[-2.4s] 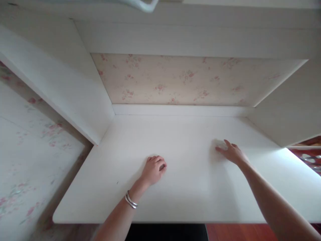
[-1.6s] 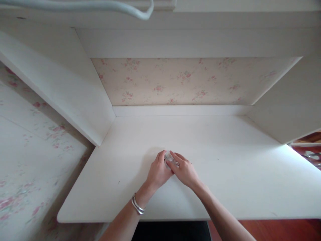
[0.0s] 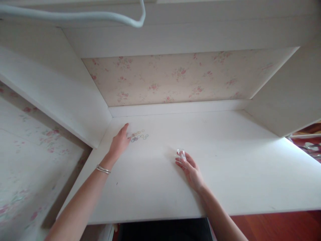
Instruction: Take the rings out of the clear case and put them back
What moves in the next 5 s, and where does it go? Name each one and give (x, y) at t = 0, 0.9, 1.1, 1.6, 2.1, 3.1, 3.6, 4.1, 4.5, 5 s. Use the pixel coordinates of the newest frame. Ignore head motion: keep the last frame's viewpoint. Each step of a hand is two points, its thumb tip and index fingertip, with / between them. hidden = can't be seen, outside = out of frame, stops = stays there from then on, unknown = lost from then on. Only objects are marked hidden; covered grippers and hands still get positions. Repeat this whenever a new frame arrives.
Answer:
clear plastic case: (181, 155) (161, 154) (163, 156) (168, 165) (169, 167) (169, 159) (221, 142) stops
left hand: (131, 137)/(129, 124) (164, 166)/(156, 146) (167, 168)/(158, 148) (162, 155)/(165, 155) (163, 157)/(166, 156) (168, 165)/(165, 155) (168, 166)/(170, 164) (168, 167)/(170, 165) (168, 167)/(171, 166) (165, 167)/(169, 166)
right hand: (183, 159)/(180, 153) (157, 161)/(164, 145) (160, 162)/(165, 147) (174, 155)/(169, 153) (174, 157)/(170, 156) (178, 164)/(180, 150) (224, 142)/(226, 138) (229, 142)/(230, 139) (227, 139)/(227, 134) (164, 169)/(162, 173)

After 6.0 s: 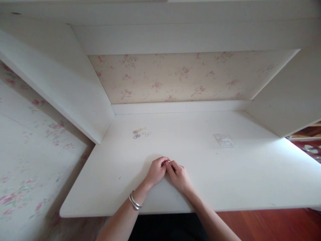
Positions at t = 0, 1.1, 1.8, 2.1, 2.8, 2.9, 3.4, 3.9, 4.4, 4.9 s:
bunch of small colored rings: (141, 133) hidden (165, 141) (170, 140) (168, 139) (168, 139) (167, 140) (168, 140) (167, 139) (165, 139)
left hand: (166, 164)/(172, 162) (148, 133)/(146, 128) (169, 142)/(167, 136) (166, 139)/(167, 136) (162, 141)/(164, 141) (161, 140)/(162, 140) (164, 142)/(164, 138) (162, 139)/(163, 138) (159, 134)/(160, 135) (158, 145)/(159, 144)

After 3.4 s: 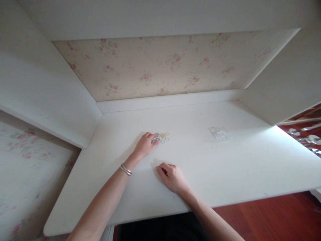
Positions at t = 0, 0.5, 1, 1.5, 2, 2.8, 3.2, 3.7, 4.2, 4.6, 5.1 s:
small dark ring: hidden hidden (151, 142) (151, 143) (151, 150) (150, 161) stops
small dark ring: hidden hidden (162, 146) (162, 146) (162, 146) (162, 146) (162, 147) (150, 161) stops
left hand: (157, 141)/(157, 137) (155, 138)/(156, 137) (152, 133)/(153, 134) (151, 145)/(152, 144) (150, 151)/(152, 151) (144, 162)/(146, 160) (142, 161)/(144, 158) (140, 158)/(143, 156) (140, 158)/(142, 156) (143, 157)/(145, 155) (150, 151)/(152, 152)
right hand: (159, 168)/(160, 174) (159, 168)/(162, 175) (161, 171)/(163, 177) (160, 172)/(162, 178) (159, 174)/(160, 179) (161, 164)/(158, 162) (162, 152)/(161, 151) (151, 164)/(148, 165) (151, 165)/(148, 166) (163, 160)/(162, 161) (172, 161)/(170, 162)

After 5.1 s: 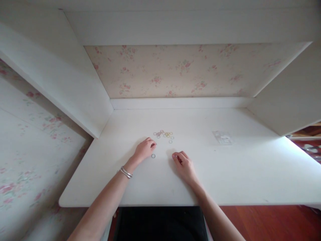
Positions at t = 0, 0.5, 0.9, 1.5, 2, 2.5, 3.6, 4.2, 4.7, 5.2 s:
bunch of small colored rings: (163, 135) (163, 135) (163, 135) (163, 135) (163, 135) (158, 133) (139, 130) stops
small dark ring: (155, 143) (153, 156) stops
left hand: (155, 145)/(156, 147) (153, 156)/(154, 158) (154, 157)/(155, 158) (152, 155)/(153, 157) (147, 151)/(147, 153) (144, 149)/(145, 151) (145, 150)/(146, 149) (145, 150)/(147, 150) stops
right hand: (175, 156)/(172, 157) (175, 157)/(172, 158) (175, 156)/(172, 157) (175, 156)/(172, 158) (172, 156)/(170, 158) (162, 138)/(159, 137) (171, 129)/(169, 130) (160, 138)/(160, 140) (160, 138)/(160, 139) (159, 135)/(158, 137)

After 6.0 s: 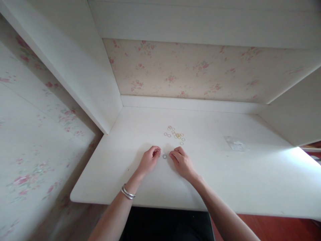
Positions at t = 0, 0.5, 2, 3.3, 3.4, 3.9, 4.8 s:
small purple ring: (166, 134) (166, 134) (167, 135) (167, 156) (167, 156) (166, 156) hidden
small purple ring: (169, 135) (169, 135) (169, 135) (169, 135) (169, 135) (169, 136) (166, 156)
left hand: (160, 151)/(161, 151) (159, 150)/(160, 150) (166, 136)/(167, 138) (166, 159)/(168, 160) (167, 159)/(168, 160) (155, 146)/(155, 147) (156, 148)/(158, 148)
right hand: (172, 155)/(169, 155) (169, 159)/(165, 159) (182, 160)/(178, 157) (181, 160)/(177, 158) (181, 160)/(177, 158) (172, 145)/(170, 139) (171, 159)/(166, 159)

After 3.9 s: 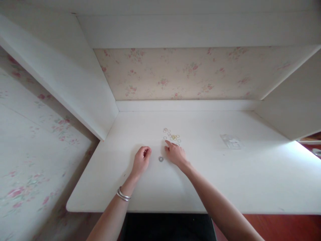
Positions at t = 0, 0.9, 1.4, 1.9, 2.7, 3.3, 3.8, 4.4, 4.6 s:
small purple ring: (165, 139) (161, 159) stops
small green ring: (178, 145) (178, 145) (178, 145) (178, 145) (179, 146) (172, 156) (167, 159) stops
small green ring: (180, 141) (180, 141) (180, 141) (180, 141) (180, 141) (180, 141) (180, 141) (180, 147) (172, 156)
left hand: (150, 149)/(150, 150) (151, 151)/(153, 152) (152, 151)/(153, 152) (152, 152)/(153, 152) (154, 151)/(154, 152) (154, 152)/(155, 153) stops
right hand: (167, 147)/(165, 142) (165, 162)/(161, 162) (165, 162)/(161, 162) (170, 157)/(168, 158) (182, 148)/(179, 148) (175, 156)/(172, 156) (175, 154)/(172, 154) (181, 150)/(178, 152) (175, 157)/(172, 158)

